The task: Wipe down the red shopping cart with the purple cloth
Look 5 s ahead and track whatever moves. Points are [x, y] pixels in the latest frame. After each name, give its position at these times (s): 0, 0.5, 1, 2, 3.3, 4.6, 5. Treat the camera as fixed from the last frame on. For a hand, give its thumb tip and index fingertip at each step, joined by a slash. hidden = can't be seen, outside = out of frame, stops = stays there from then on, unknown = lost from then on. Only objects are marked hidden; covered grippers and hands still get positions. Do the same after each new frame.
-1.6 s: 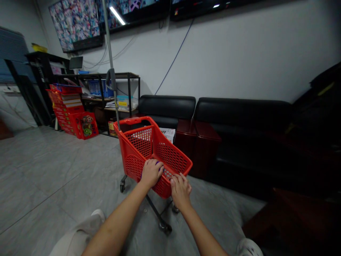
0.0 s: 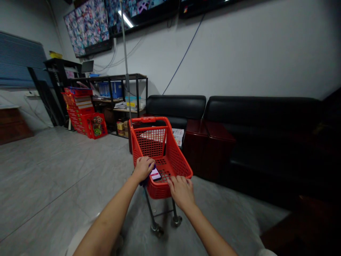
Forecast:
red shopping cart: [159, 158] [158, 156] [158, 155] [161, 155] [162, 155] [166, 155] [166, 155]
purple cloth: [143, 181] [142, 185] [133, 183] [150, 173] [157, 174] [136, 183] [149, 184]
left hand: [154, 163]/[155, 163] [161, 176]/[162, 175] [152, 170]/[152, 171] [153, 172]/[153, 168] [159, 175]/[158, 171] [155, 171]/[155, 170] [153, 170]/[153, 169]
right hand: [169, 180]/[170, 180] [166, 179]/[169, 179] [167, 175]/[168, 178] [163, 177]/[164, 179] [166, 177]/[165, 181] [163, 180]/[161, 180] [164, 181]/[162, 181]

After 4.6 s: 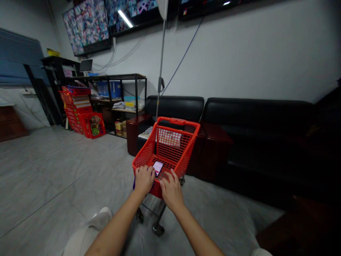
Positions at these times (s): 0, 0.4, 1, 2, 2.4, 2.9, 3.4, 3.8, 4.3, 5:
red shopping cart: [165, 155] [165, 155] [164, 155] [164, 155] [165, 155] [165, 157] [167, 157] [170, 158] [171, 159] [174, 161]
purple cloth: [135, 183] [148, 185] [147, 184] [151, 185] [158, 181] [137, 187] [138, 187] [131, 189] [123, 184] [128, 182]
left hand: [154, 171]/[154, 170] [152, 170]/[152, 169] [151, 170]/[151, 169] [154, 171]/[153, 171] [158, 176]/[157, 174] [141, 170]/[142, 171] [143, 174]/[146, 173] [150, 170]/[148, 171] [138, 166]/[138, 167] [145, 165]/[143, 164]
right hand: [162, 181]/[160, 180] [163, 181]/[161, 181] [164, 182]/[163, 182] [164, 175]/[163, 173] [163, 177]/[163, 173] [161, 170]/[160, 165] [161, 171]/[160, 168] [159, 171]/[159, 170] [159, 168]/[158, 167] [157, 169]/[156, 168]

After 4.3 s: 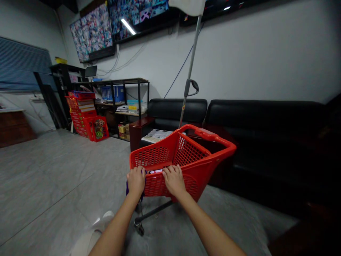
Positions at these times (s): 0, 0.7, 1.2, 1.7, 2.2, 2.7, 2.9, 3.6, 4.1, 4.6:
red shopping cart: [176, 162] [179, 164] [180, 164] [183, 166] [182, 166] [182, 167] stops
purple cloth: [128, 188] [133, 186] [146, 183] [159, 173] [156, 179] [140, 178] [165, 177] [166, 176] [151, 179] [165, 173]
left hand: [143, 169]/[143, 170] [149, 168]/[147, 167] [148, 170]/[147, 166] [160, 169]/[158, 166] [158, 168]/[157, 166] [154, 164]/[153, 163] [166, 167]/[164, 165] [169, 167]/[167, 166] [169, 165]/[168, 164] [168, 165]/[166, 163]
right hand: [164, 171]/[163, 170] [162, 172]/[161, 172] [173, 171]/[171, 170] [170, 172]/[169, 173] [170, 174]/[168, 172] [176, 171]/[174, 173] [177, 172]/[175, 173] [178, 173]/[175, 172] [187, 174]/[183, 174] [186, 172]/[183, 172]

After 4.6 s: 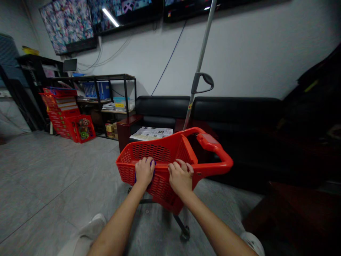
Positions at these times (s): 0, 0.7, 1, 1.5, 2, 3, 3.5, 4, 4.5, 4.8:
red shopping cart: [166, 165] [166, 165] [168, 165] [166, 164] [164, 164] [164, 162] [161, 160] [158, 158] [159, 156] [159, 156]
purple cloth: [152, 171] [153, 176] [164, 178] [164, 177] [157, 176] [160, 174] [172, 173] [167, 173] [164, 167] [160, 169]
left hand: [154, 162]/[153, 161] [155, 160]/[154, 159] [166, 161]/[165, 159] [166, 161]/[165, 158] [158, 158]/[159, 157] [162, 157]/[163, 155] [174, 160]/[175, 156] [171, 157]/[173, 155] [166, 154]/[168, 153] [164, 153]/[166, 151]
right hand: [170, 168]/[168, 168] [179, 166]/[178, 163] [180, 166]/[178, 163] [176, 166]/[174, 163] [184, 166]/[183, 163] [189, 165]/[187, 158] [190, 165]/[187, 163] [178, 165]/[176, 161] [186, 163]/[181, 155] [188, 163]/[183, 156]

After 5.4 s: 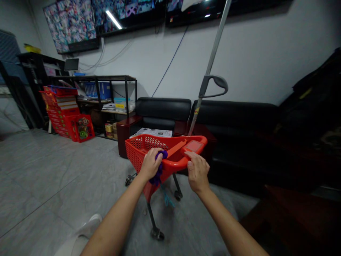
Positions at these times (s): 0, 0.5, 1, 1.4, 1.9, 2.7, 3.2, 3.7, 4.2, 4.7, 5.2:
purple cloth: [158, 169] [168, 173] [163, 163] [151, 162] [153, 153] [133, 167] [131, 166] [134, 162] [141, 159] [139, 156] [142, 159]
left hand: [161, 154]/[163, 152] [171, 158]/[173, 154] [166, 156]/[168, 151] [151, 150]/[154, 147] [156, 153]/[156, 146] [154, 149]/[153, 144] [151, 148]/[151, 143] [163, 153]/[162, 144] [169, 152]/[168, 144] [167, 148]/[166, 142] [169, 150]/[167, 144]
right hand: [188, 162]/[183, 153] [186, 160]/[182, 151] [176, 159]/[175, 150] [175, 156]/[175, 147] [171, 157]/[172, 148] [175, 159]/[175, 150] [171, 159]/[172, 150] [172, 159]/[172, 150] [177, 159]/[177, 152] [169, 159]/[169, 152] [174, 159]/[174, 154]

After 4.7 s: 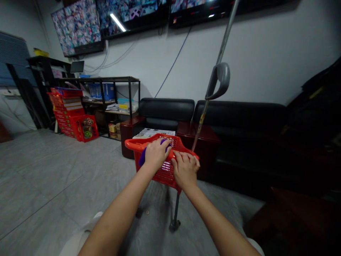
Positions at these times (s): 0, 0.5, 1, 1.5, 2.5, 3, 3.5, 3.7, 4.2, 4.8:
purple cloth: [144, 156] [146, 159] [142, 158] [141, 158] [153, 156] [154, 160] [142, 160] [135, 160] [130, 172] [131, 170]
left hand: [171, 148]/[170, 143] [173, 150]/[171, 144] [165, 147]/[165, 142] [166, 150]/[166, 145] [161, 153]/[161, 149] [160, 151]/[159, 147] [153, 162]/[155, 156] [147, 159]/[148, 153] [145, 171]/[151, 166] [154, 160]/[152, 155]
right hand: [173, 159]/[173, 152] [178, 160]/[178, 154] [178, 161]/[174, 153] [177, 163]/[173, 152] [169, 165]/[177, 152] [166, 162]/[169, 154] [163, 160]/[160, 156] [163, 160]/[161, 156] [156, 165]/[153, 160] [162, 164]/[161, 164]

